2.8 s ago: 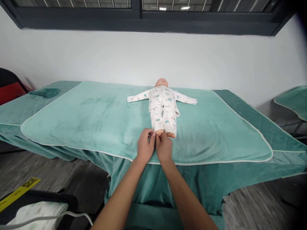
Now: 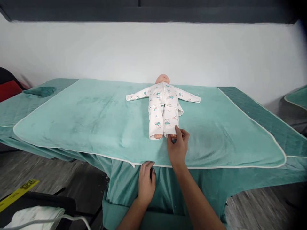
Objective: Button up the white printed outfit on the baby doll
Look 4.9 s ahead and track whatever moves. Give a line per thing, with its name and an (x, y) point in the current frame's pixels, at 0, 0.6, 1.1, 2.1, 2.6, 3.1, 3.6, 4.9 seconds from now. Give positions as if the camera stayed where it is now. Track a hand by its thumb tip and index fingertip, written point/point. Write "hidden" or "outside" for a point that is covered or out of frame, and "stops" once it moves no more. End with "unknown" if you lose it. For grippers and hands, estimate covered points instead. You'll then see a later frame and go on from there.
cream printed baby garment: (36, 218) (36, 218) (36, 218) (36, 218) (36, 218) outside (115, 179) (203, 104)
left hand: (152, 171)/(155, 164) (152, 170)/(155, 163) (152, 170)/(156, 164) (152, 171)/(156, 165) (84, 186)/(84, 178) outside (119, 181)/(112, 167) unknown
right hand: (171, 135)/(174, 126) (171, 136)/(176, 126) (172, 136)/(173, 130) (168, 163)/(167, 161) (165, 182)/(164, 178) (164, 180)/(162, 178) (128, 197)/(131, 158) (177, 88)/(177, 82)

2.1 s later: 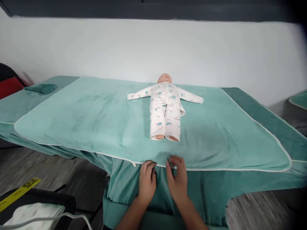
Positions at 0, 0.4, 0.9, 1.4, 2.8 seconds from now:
cream printed baby garment: (36, 216) (36, 216) outside (115, 180) (209, 105)
left hand: (153, 171)/(158, 165) (86, 183)/(86, 175) outside/(30, 229) (121, 180)/(114, 167) unknown
right hand: (170, 165)/(170, 162) (167, 183)/(165, 178) (166, 181)/(163, 179) (129, 197)/(133, 158) (181, 87)/(182, 81)

